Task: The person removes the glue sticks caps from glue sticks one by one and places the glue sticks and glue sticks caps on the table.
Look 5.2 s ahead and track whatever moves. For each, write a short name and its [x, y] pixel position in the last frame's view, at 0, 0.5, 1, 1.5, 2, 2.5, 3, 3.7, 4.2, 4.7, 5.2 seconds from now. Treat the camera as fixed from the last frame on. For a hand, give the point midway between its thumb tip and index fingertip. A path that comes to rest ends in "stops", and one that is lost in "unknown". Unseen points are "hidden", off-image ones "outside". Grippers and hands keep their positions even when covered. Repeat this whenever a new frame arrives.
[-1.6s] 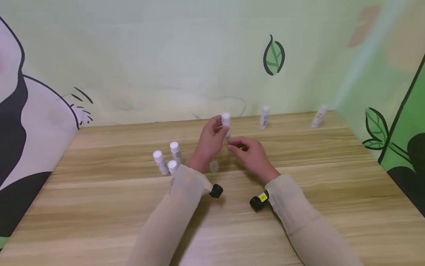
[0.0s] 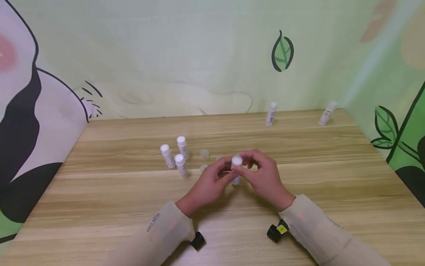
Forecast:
white glue stick: [236, 172] [236, 174] [234, 172] [229, 167] [221, 166] stops
translucent glue stick cap: [237, 161] [241, 156] [242, 155] [242, 153] [233, 169] [234, 172] stops
left hand: [235, 163] [235, 164] [232, 163] [228, 160] [219, 160] stops
right hand: [231, 160] [234, 154] [236, 153] [237, 152] [228, 164] [229, 169] [229, 169] [229, 169] [229, 169] [230, 165] [253, 138]

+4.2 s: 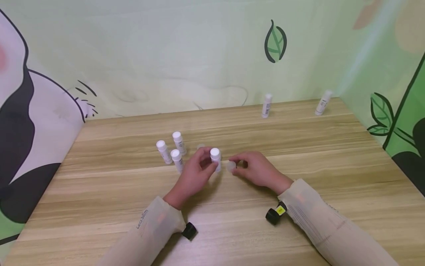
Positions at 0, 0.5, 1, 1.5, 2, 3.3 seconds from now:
white glue stick: [267, 106] [267, 106] [267, 106] [267, 106] [265, 106] [258, 105]
right hand: [226, 163] [227, 159] [249, 132] [260, 110] [261, 97] [253, 97]

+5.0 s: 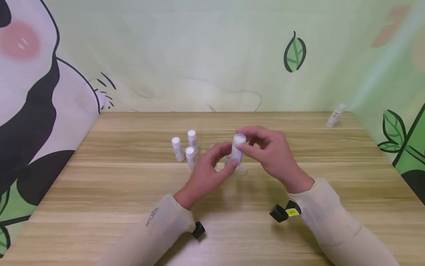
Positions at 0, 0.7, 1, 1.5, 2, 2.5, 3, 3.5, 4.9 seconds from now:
white glue stick: [237, 151] [237, 160] [237, 161] [237, 163] [236, 162] [222, 148] [217, 155] [217, 169] [217, 167]
translucent glue stick cap: [240, 140] [239, 151] [239, 151] [244, 147] [250, 140] [248, 142] [244, 153] [245, 156] [244, 157]
left hand: [233, 152] [237, 161] [236, 161] [237, 163] [235, 162] [223, 149] [218, 155] [216, 167] [216, 167]
right hand: [234, 140] [232, 152] [232, 152] [236, 147] [243, 138] [241, 140] [238, 150] [239, 154] [257, 142]

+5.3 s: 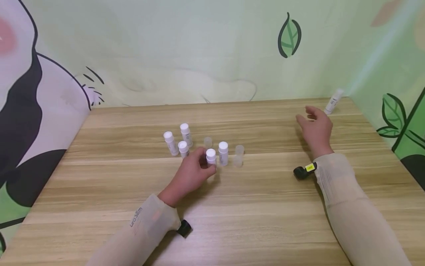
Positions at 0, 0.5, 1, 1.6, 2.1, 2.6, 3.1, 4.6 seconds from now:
white glue stick: [333, 102] [333, 102] [334, 101] [332, 100] [329, 101] [308, 96] [279, 97] [225, 146]
left hand: [211, 161] [211, 161] [211, 163] [210, 162] [210, 162] [211, 162] [211, 161] [211, 150]
right hand: [292, 112] [312, 105] [325, 100] [324, 94] [320, 94] [301, 89] [274, 90] [226, 134]

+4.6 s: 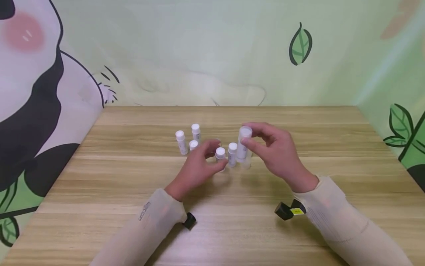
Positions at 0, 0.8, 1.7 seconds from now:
white glue stick: [243, 144] [236, 153] [234, 156]
left hand: [221, 150] [233, 156] [233, 159]
right hand: [238, 134] [231, 144] [229, 146]

